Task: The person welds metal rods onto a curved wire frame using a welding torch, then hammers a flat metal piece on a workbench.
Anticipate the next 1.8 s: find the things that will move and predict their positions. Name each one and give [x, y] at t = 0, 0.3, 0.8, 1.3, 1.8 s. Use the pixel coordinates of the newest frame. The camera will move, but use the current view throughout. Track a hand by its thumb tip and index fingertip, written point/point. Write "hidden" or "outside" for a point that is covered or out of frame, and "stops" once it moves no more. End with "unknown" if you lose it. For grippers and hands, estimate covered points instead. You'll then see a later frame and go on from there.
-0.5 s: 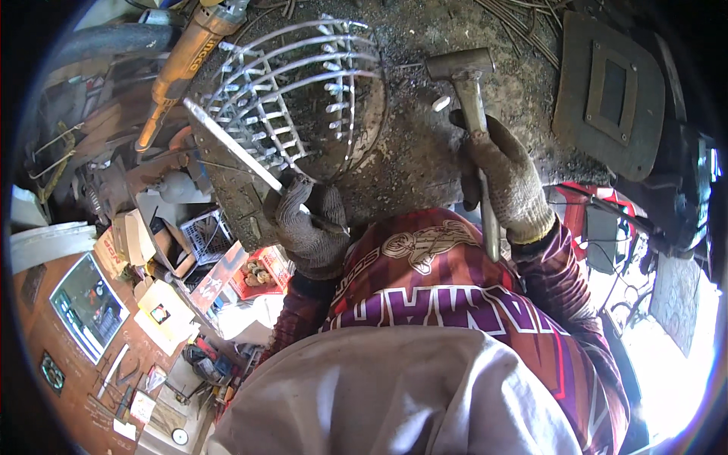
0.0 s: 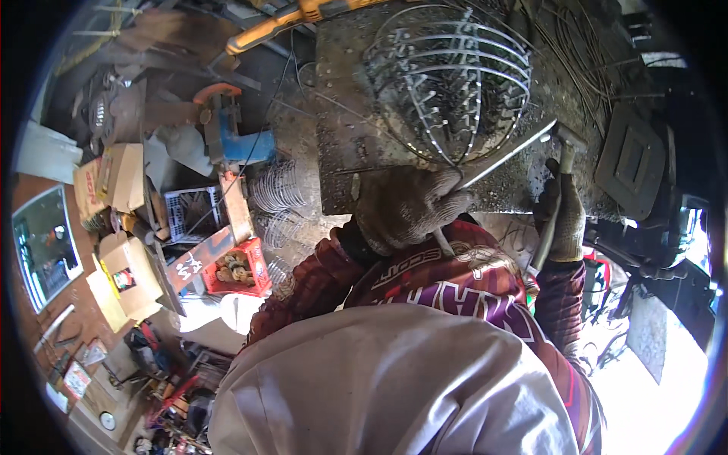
flat metal bar: [491, 166] [480, 193] [471, 172] [472, 173] [465, 174]
metal-handled hammer: [561, 188] [571, 186] [555, 188] [546, 193] [540, 184]
left hand: [451, 203]/[454, 187] [458, 223]/[471, 211] [430, 193]/[441, 184] [422, 208]/[440, 188] [438, 186]/[445, 160]
right hand: [569, 173]/[549, 161] [579, 171]/[562, 159] [567, 175]/[550, 159] [557, 182]/[538, 163] [548, 172]/[529, 155]

